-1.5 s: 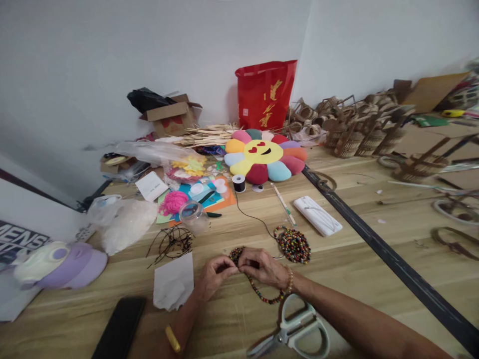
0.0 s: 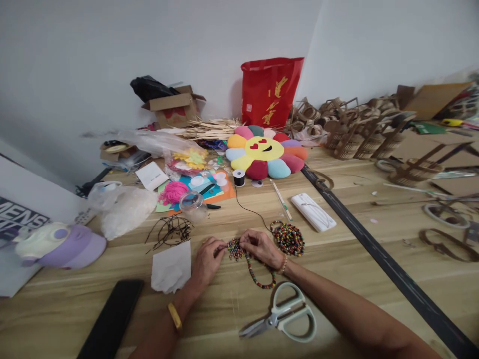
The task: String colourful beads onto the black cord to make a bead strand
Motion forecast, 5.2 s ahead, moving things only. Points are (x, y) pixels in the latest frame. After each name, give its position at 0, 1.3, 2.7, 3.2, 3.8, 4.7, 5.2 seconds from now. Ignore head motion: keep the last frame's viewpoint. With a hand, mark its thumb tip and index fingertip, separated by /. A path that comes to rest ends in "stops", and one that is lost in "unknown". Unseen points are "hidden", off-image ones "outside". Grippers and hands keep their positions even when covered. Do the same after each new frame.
left hand: (225, 249)/(228, 249) (224, 249)/(227, 250) (230, 258)/(231, 257) (229, 260)/(232, 258) (231, 259)/(233, 257) stops
right hand: (241, 245)/(243, 247) (241, 244)/(242, 246) (236, 256)/(239, 258) stops

